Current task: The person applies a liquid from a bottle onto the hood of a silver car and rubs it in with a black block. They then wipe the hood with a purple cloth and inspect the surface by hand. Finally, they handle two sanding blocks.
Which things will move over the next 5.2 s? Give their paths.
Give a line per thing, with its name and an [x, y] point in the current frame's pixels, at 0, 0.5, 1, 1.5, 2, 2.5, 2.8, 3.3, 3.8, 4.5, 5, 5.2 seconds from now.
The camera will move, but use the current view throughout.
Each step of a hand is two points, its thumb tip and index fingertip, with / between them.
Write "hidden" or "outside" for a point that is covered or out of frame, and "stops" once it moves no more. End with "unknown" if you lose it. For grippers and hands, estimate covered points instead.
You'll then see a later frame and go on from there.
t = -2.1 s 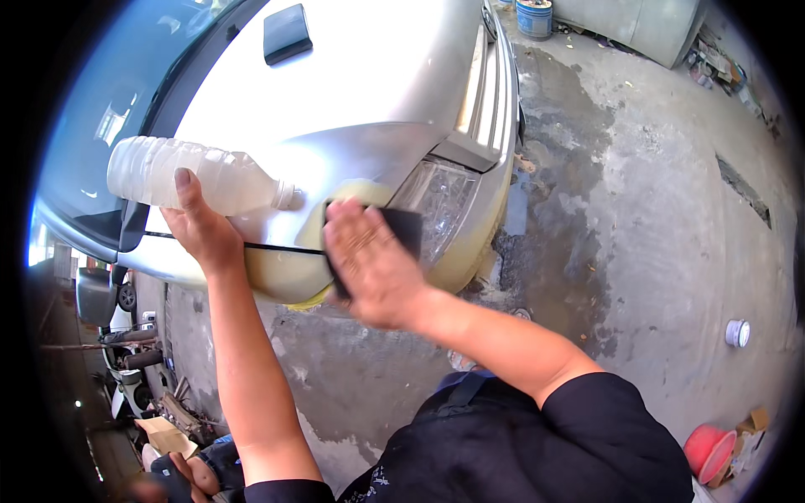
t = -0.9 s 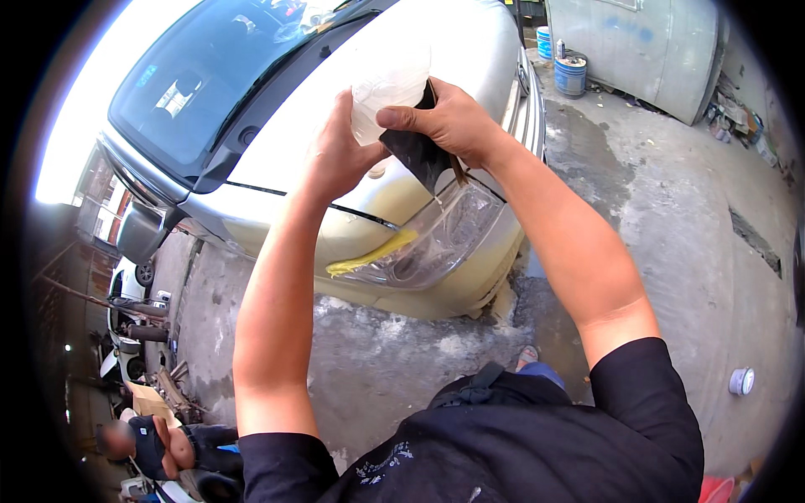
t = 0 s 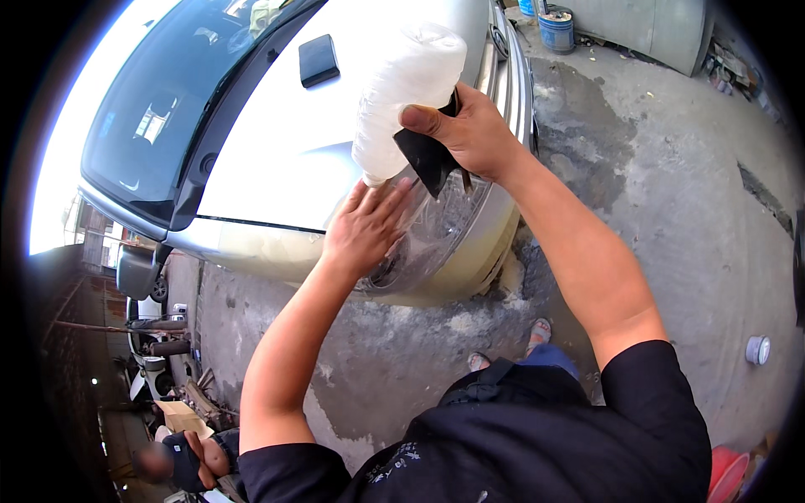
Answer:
translucent plastic water bottle: [402, 98] [395, 94] [404, 96] [425, 92] [462, 127] [382, 74] [291, 54] [273, 44] [310, 24] [432, 9] [485, 23] [451, 15]
black sanding block with sandpaper: [431, 151] [424, 148] [432, 150] [451, 142] [495, 180] [404, 128] [312, 104] [294, 91] [323, 79] [430, 71] [473, 83] [441, 79]
left hand: [402, 229]/[408, 194] [370, 199]/[326, 162] [354, 210]/[308, 176] [433, 204]/[403, 167] [282, 194]/[237, 190] [413, 189]/[371, 150] [241, 171]/[211, 166] [268, 166]/[238, 150] [350, 117]/[313, 101] [424, 120]/[390, 92] [422, 131]/[396, 96] [277, 143]/[249, 132]
right hand: [404, 118]/[401, 98] [395, 118]/[390, 96] [414, 110]/[402, 100] [443, 98]/[431, 87] [492, 132]/[472, 113] [398, 73]/[405, 51] [302, 45]/[314, 24] [281, 32]/[292, 20] [317, 21]/[331, 7] [442, 15]/[446, 12] [500, 31]/[491, 23] [463, 22]/[458, 16]

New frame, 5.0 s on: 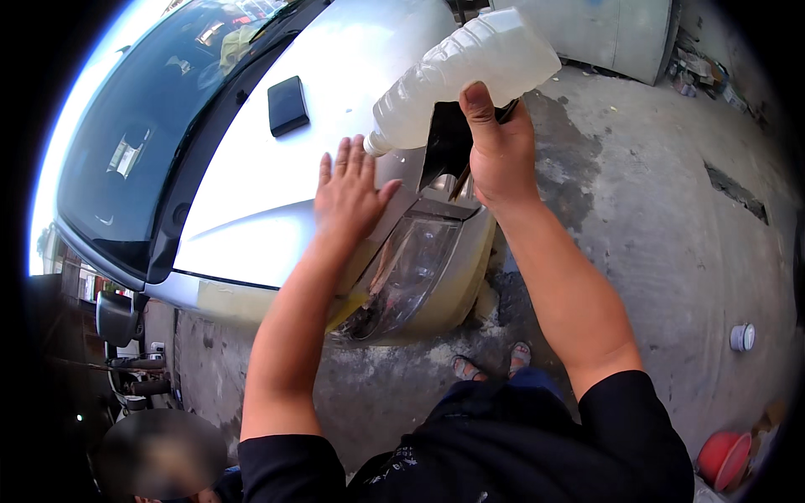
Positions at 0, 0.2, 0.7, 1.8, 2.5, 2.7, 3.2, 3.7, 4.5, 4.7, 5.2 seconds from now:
translucent plastic water bottle: [463, 75] [428, 68] [440, 78] [341, 92] [290, 111] [289, 112] [372, 102] [321, 145] [263, 236] [254, 234] [255, 228]
black sanding block with sandpaper: [450, 142] [418, 140] [440, 146] [359, 157] [312, 171] [313, 170] [387, 168] [339, 227] [312, 184] [304, 211] [327, 262]
left hand: [394, 179]/[366, 143] [249, 195]/[221, 181] [426, 190]/[408, 154] [231, 232]/[193, 231] [229, 240]/[190, 249] [325, 238]/[271, 209] [403, 244]/[367, 204] [360, 233]/[311, 191] [311, 280]/[295, 223] [299, 276]/[287, 227] [298, 301]/[281, 224]
right hand: [481, 88]/[468, 72] [444, 82]/[434, 66] [465, 89]/[459, 68] [372, 83]/[371, 63] [313, 100]/[319, 80] [309, 100]/[311, 84] [398, 99]/[395, 81] [304, 221]/[319, 161] [306, 137]/[297, 141] [293, 196]/[288, 188] [313, 283]/[302, 222]

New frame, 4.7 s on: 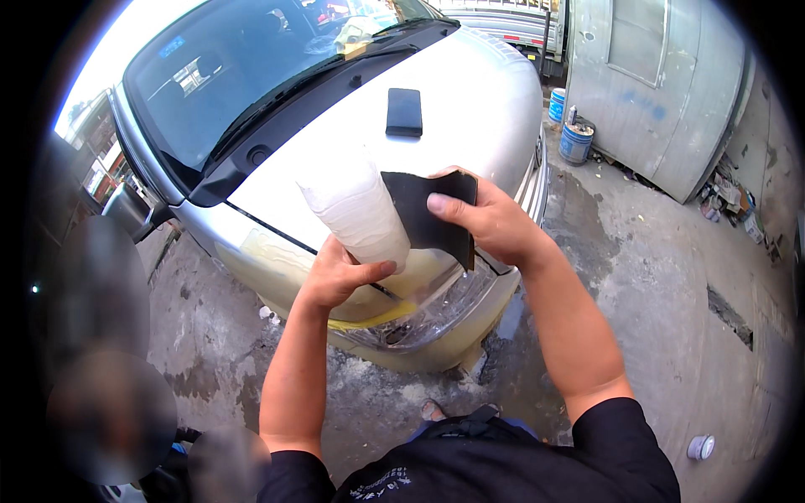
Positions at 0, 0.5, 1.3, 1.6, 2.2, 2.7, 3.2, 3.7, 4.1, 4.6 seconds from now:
translucent plastic water bottle: [358, 211] [374, 206] [296, 173] [285, 167] [275, 171] stops
black sanding block with sandpaper: [431, 214] [439, 263] [479, 255] [464, 257] [418, 236] [408, 236] [411, 242] [397, 232] [407, 241] [397, 230]
left hand: [393, 266]/[387, 219] [393, 286]/[390, 215] [336, 222]/[316, 178] [332, 195]/[320, 174] [304, 176]/[303, 162] [305, 172]/[311, 163] stops
right hand: [434, 198]/[421, 188] [431, 275]/[418, 222] [475, 236]/[466, 220] [457, 263]/[445, 229] [427, 255]/[404, 234] [420, 250]/[397, 232] [422, 252]/[399, 233] [414, 245]/[392, 227] [423, 253]/[405, 240] [423, 245]/[391, 221]

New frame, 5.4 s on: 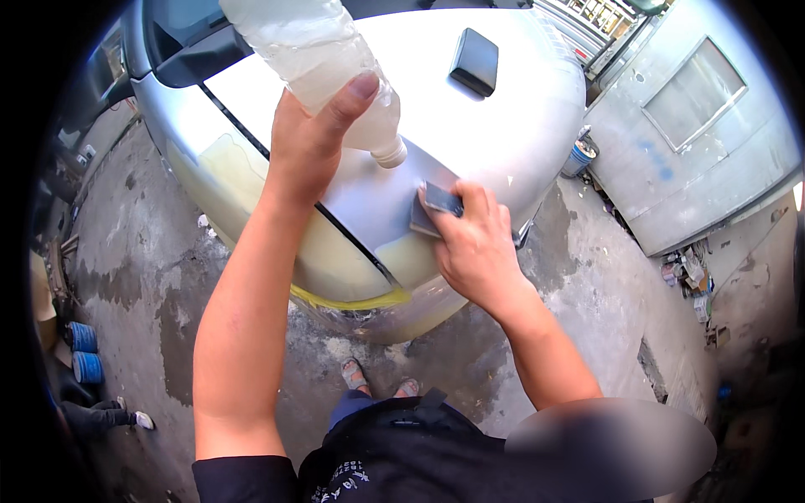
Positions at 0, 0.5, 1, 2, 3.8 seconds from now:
black sanding block with sandpaper: [435, 209] [443, 223] [424, 211] [439, 208] [508, 257]
right hand: [450, 233]/[431, 201] [455, 244]/[438, 221] [443, 237]/[424, 212] [455, 235]/[430, 195] [506, 288]/[503, 240]

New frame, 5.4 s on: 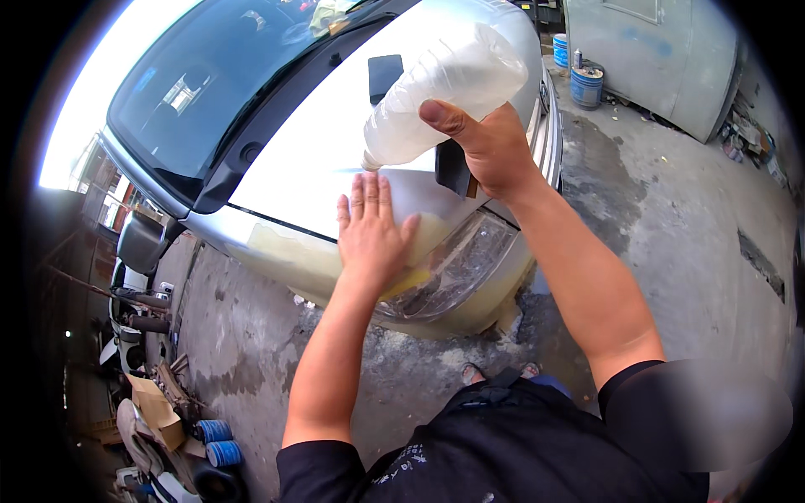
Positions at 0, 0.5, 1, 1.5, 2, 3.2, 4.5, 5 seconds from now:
translucent plastic water bottle: [444, 96] [461, 107] [463, 100] [434, 102] [447, 102] [404, 111] [601, 223] [640, 313]
black sanding block with sandpaper: [455, 167] [473, 179] [472, 177] [440, 177] [451, 175] [417, 185] [596, 267] [629, 346]
left hand: [411, 213]/[373, 176] [356, 183]/[302, 153] [355, 184]/[303, 152] [447, 200]/[405, 166] [419, 224]/[379, 181] [299, 179]/[250, 176] [438, 231]/[404, 189] [455, 269]/[448, 218]
right hand: [426, 110]/[423, 96] [455, 116]/[450, 96] [457, 112]/[453, 90] [428, 114]/[430, 86] [439, 109]/[437, 88] [402, 117]/[403, 92] [639, 218]/[610, 209] [670, 314]/[648, 303]

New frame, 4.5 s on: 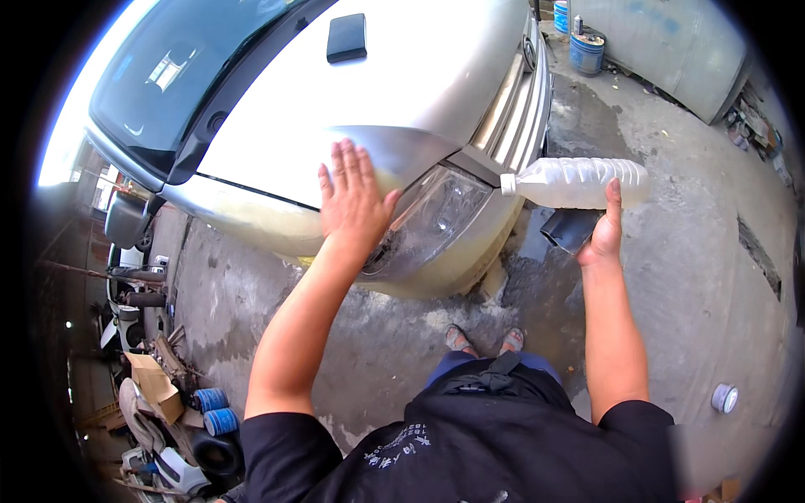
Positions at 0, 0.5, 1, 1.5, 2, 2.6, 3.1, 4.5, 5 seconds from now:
translucent plastic water bottle: [576, 182] [619, 284] [597, 392] [577, 449] [602, 470] [654, 405] [605, 491] [434, 482] [502, 496]
black sanding block with sandpaper: [570, 230] [608, 321] [573, 427] [551, 483] outside outside [450, 502] [374, 473] hidden
left hand: [398, 187]/[361, 145] [416, 226]/[408, 173] [471, 340]/[476, 304] [561, 469]/[582, 467] [605, 485]/[616, 483] [661, 418]/[668, 417] outside [417, 492]/[417, 492] [562, 458]/[565, 456]
right hand: [619, 179]/[588, 168] [655, 291]/[632, 277] [620, 421]/[606, 400] [590, 494]/[586, 470] outside outside outside/[444, 501] [378, 476]/[380, 469] [414, 467]/[415, 463]

